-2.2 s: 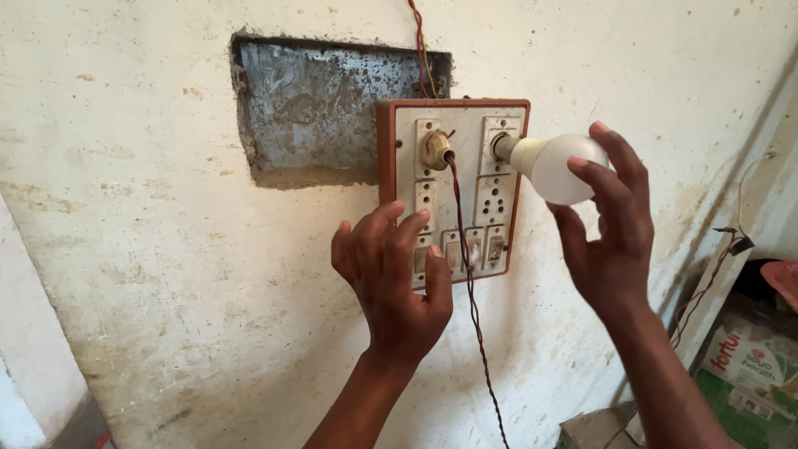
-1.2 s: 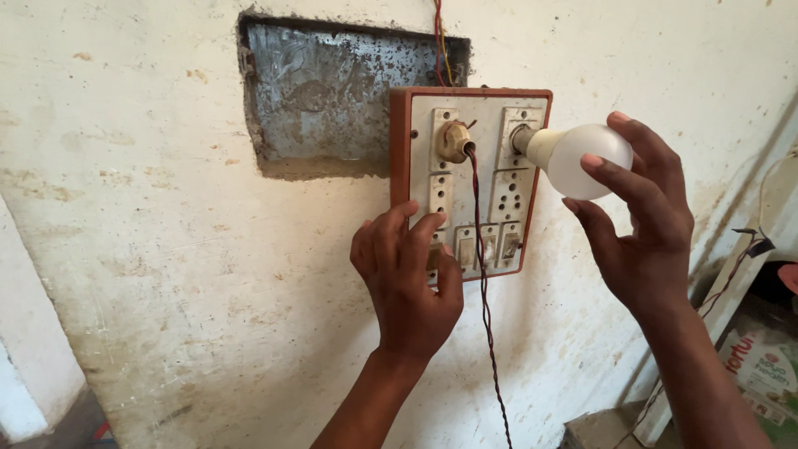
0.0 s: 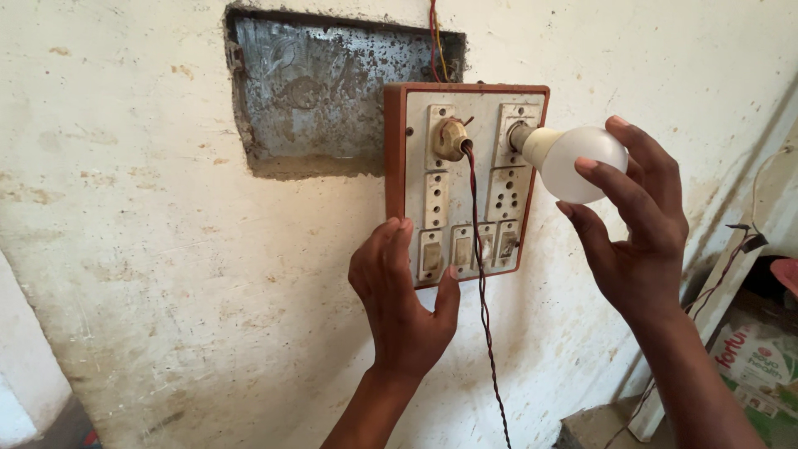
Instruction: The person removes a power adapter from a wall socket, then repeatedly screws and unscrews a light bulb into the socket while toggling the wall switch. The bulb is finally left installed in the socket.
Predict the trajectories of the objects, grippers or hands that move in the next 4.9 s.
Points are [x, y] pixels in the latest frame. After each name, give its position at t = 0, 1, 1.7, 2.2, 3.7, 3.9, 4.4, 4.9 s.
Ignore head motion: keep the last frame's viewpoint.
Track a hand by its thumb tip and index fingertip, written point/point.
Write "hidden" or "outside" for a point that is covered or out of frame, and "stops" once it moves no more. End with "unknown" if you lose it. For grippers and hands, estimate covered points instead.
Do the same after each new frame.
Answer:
left hand: [447, 270]/[406, 224] [434, 248]/[394, 208] [464, 257]/[460, 221] [452, 258]/[435, 213] [465, 283]/[440, 238] [462, 285]/[434, 239] [455, 287]/[432, 241] [455, 286]/[431, 241]
right hand: [559, 200]/[578, 161] [553, 204]/[580, 155] [542, 205]/[578, 155] [552, 208]/[594, 152] [561, 210]/[601, 150] [552, 214]/[592, 153] [555, 211]/[596, 141] [565, 202]/[594, 133]

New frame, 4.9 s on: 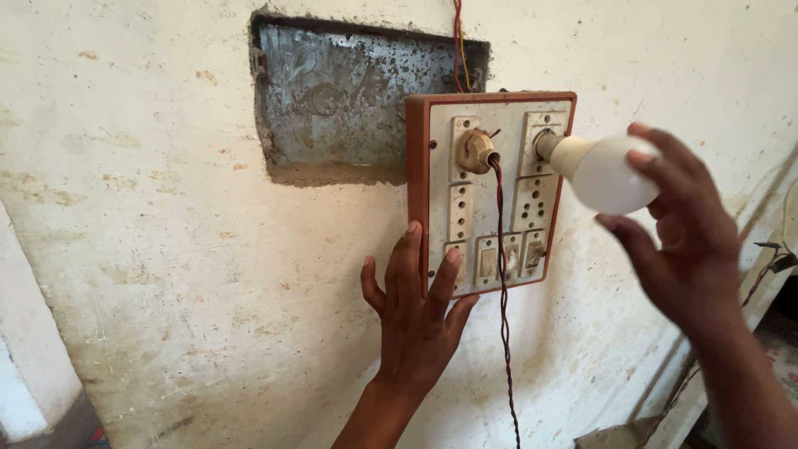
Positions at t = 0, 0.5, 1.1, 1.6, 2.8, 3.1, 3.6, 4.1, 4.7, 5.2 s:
white LED light bulb: [603, 171] [603, 165] [598, 168] [596, 173] [593, 173] [593, 173] [594, 167] [603, 167] [602, 182] [596, 217]
left hand: [474, 297]/[453, 252] [474, 296]/[453, 252] [474, 295]/[454, 251] [471, 297]/[455, 251] [456, 303]/[452, 253] [456, 303]/[450, 252] [491, 294]/[512, 264] [624, 201]/[657, 164] [606, 208]/[647, 186] [617, 244]/[647, 233]
right hand: [593, 213]/[627, 143] [593, 205]/[625, 130] [584, 216]/[612, 149] [577, 221]/[619, 148] [573, 219]/[625, 150] [568, 223]/[625, 154] [582, 214]/[651, 140] [646, 209]/[669, 138] [545, 258]/[524, 232] [528, 275]/[519, 251]

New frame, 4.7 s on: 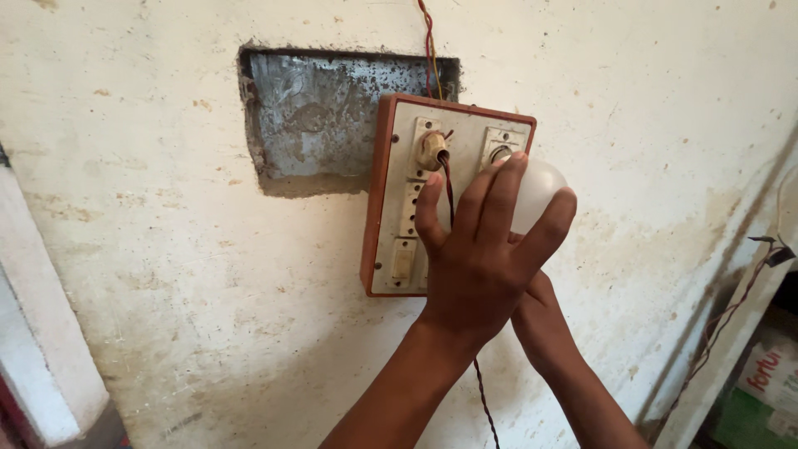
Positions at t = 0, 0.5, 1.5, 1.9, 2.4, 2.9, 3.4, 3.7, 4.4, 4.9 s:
white LED light bulb: [530, 191] [528, 223] [537, 220] [570, 195] [553, 180] [555, 175] [555, 175] [563, 166] [539, 182] [541, 175]
left hand: [539, 215]/[563, 195] [551, 249]/[567, 239] [555, 253]/[572, 230] [434, 270]/[422, 247] [434, 269]/[404, 239] stops
right hand: [497, 261]/[484, 237] [487, 278]/[483, 255] [530, 260]/[555, 188] [573, 230]/[605, 164] [561, 218]/[575, 163] [563, 210]/[571, 153] [561, 209]/[567, 148] [574, 194]/[580, 132] [538, 227]/[544, 162] [543, 213]/[549, 149]

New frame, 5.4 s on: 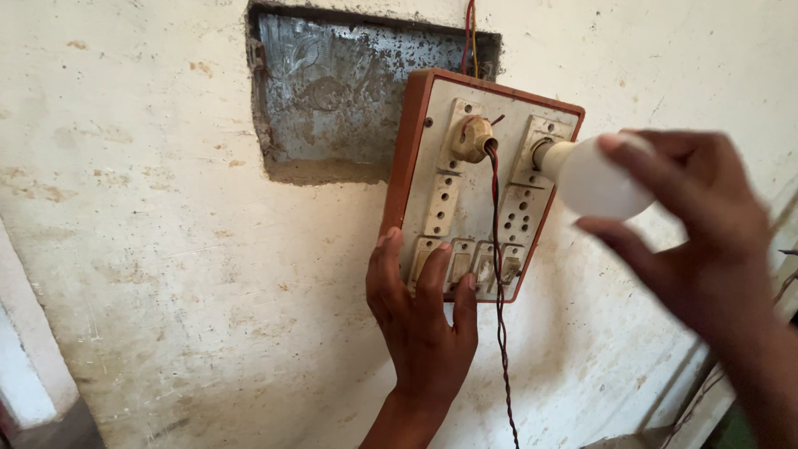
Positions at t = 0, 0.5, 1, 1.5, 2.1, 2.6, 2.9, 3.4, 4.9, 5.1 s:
white LED light bulb: [598, 173] [606, 189] [599, 188] [590, 191] [598, 188] [594, 187] [588, 189] [613, 170] [617, 161] [618, 165]
right hand: [578, 222]/[600, 144] [594, 234]/[623, 165] [570, 231]/[611, 158] [564, 231]/[613, 176] [576, 226]/[628, 166] [571, 229]/[618, 162] [562, 224]/[618, 165] [592, 194]/[652, 119] [587, 205]/[632, 120] [588, 205]/[633, 122]

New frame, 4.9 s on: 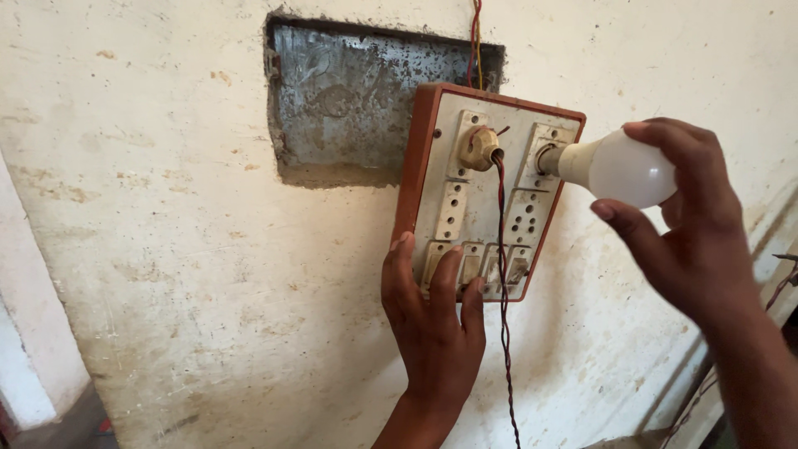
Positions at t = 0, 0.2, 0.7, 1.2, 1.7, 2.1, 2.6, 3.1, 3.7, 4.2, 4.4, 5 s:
white LED light bulb: [620, 167] [620, 171] [620, 174] [613, 195] [624, 176] [628, 167] [619, 173] [618, 179] [612, 185] [610, 186] [600, 196] [608, 168]
right hand: [592, 209]/[634, 128] [593, 209]/[634, 130] [596, 208]/[658, 121] [578, 232]/[639, 158] [594, 211]/[664, 138] [594, 207]/[658, 124] [580, 212]/[651, 132] [577, 211]/[655, 138] [570, 220]/[653, 164] [566, 218]/[655, 165] [555, 222]/[647, 183] [577, 193]/[657, 131]

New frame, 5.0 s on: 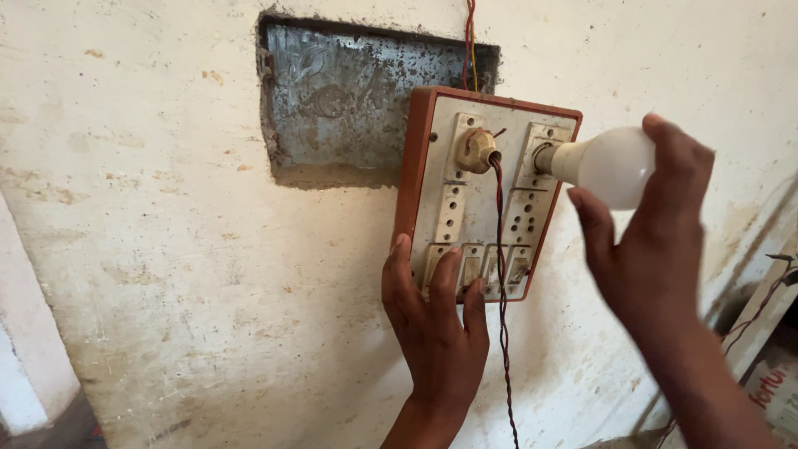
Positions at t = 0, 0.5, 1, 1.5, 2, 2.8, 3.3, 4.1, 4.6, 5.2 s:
white LED light bulb: [607, 167] [614, 183] [603, 199] [608, 198] [606, 206] [586, 224] [607, 224] [638, 171] [631, 173] [628, 179]
left hand: [478, 283]/[454, 252] [478, 285]/[455, 252] [480, 287]/[460, 246] [518, 298]/[514, 265] [622, 257]/[656, 204] [592, 250]/[645, 222] [604, 254]/[653, 223] [620, 194]/[676, 160] [598, 217]/[682, 138] [589, 199]/[663, 152]
right hand: [576, 192]/[657, 130] [576, 212]/[680, 153] [563, 227]/[664, 166] [566, 234]/[647, 164] [566, 244]/[685, 177] [534, 273]/[530, 250] [536, 266]/[524, 251] [547, 267]/[540, 229] stops

